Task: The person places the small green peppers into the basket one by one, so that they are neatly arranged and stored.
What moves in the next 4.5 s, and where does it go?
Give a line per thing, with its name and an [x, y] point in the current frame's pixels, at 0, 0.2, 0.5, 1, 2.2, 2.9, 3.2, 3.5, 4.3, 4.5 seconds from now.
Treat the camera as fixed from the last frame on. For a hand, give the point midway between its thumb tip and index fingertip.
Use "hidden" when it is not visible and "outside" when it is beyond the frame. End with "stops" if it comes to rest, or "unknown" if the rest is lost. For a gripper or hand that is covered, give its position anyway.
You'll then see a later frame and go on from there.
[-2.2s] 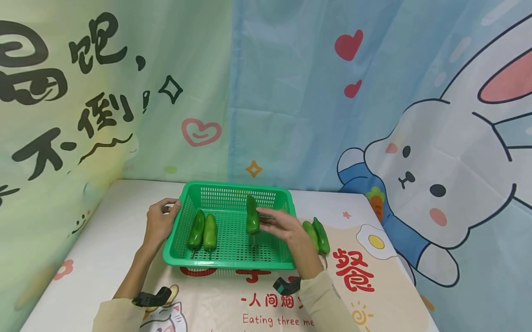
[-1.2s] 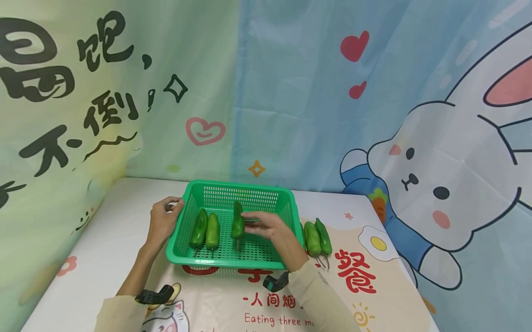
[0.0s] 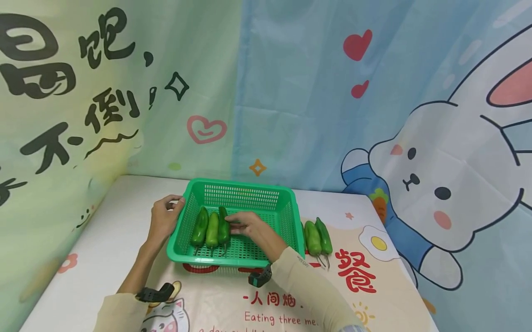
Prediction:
right hand: [234, 216] [234, 216] [235, 215] [239, 216] [250, 214] [262, 211] [271, 208] [282, 205] [324, 198] [333, 201]

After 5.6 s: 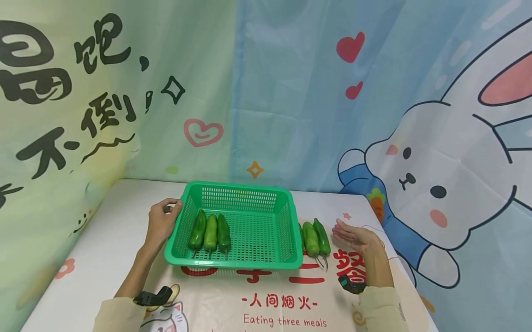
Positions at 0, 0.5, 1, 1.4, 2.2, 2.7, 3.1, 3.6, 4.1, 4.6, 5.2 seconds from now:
right hand: [341, 219] [337, 226] [332, 227] [328, 227] [326, 230] [327, 231] [326, 232] [329, 230] [331, 229] stops

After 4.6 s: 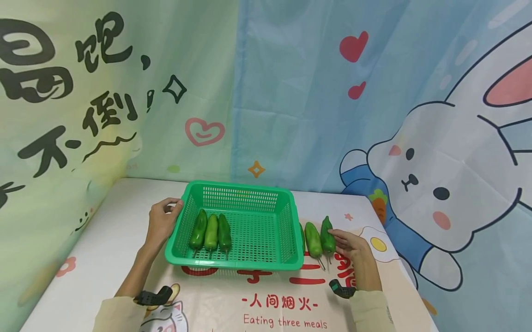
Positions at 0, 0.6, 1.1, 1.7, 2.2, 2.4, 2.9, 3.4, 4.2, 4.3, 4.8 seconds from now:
plump pointed green pepper: [327, 236] [328, 235] [328, 230] [325, 227] [323, 225] [322, 224] [319, 222] [316, 219] [309, 216] [308, 216] [302, 215]
right hand: [335, 229] [336, 228] [336, 224] [333, 220] [331, 219] [330, 218] [327, 215] [324, 213] [317, 212] [316, 211] [311, 209]

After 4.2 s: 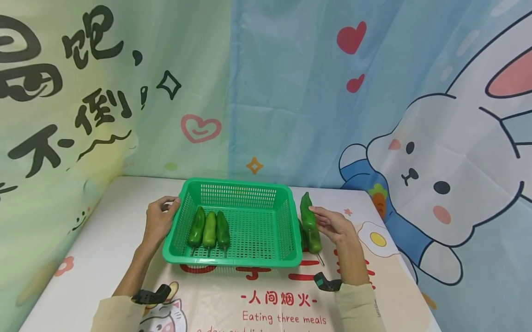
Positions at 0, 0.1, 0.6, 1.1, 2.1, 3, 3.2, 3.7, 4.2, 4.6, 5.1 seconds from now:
plump pointed green pepper: [308, 213] [307, 212] [300, 212] [293, 212] [276, 212] [260, 214] [257, 216] [250, 221] [246, 226] [242, 227] [241, 228]
right hand: [316, 208] [315, 208] [309, 206] [302, 207] [284, 207] [269, 209] [266, 210] [259, 213] [255, 218] stops

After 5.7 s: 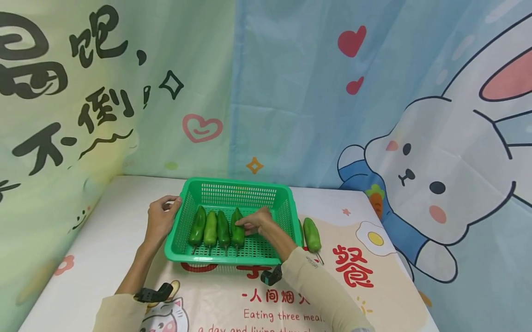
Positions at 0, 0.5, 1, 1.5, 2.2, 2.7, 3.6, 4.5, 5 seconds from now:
right hand: [251, 217] [249, 218] [249, 217] [254, 217] [261, 217] [272, 209] [321, 207] [330, 223] [329, 225]

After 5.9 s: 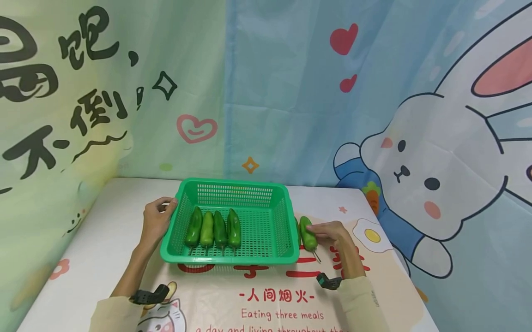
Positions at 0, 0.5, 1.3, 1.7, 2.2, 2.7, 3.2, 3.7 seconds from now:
light green pepper: [308, 233] [308, 233] [308, 231] [310, 228] [310, 224] [310, 218] [308, 213] [304, 212]
right hand: [315, 226] [315, 227] [312, 225] [314, 222] [316, 218] [316, 213] [315, 209] [311, 207]

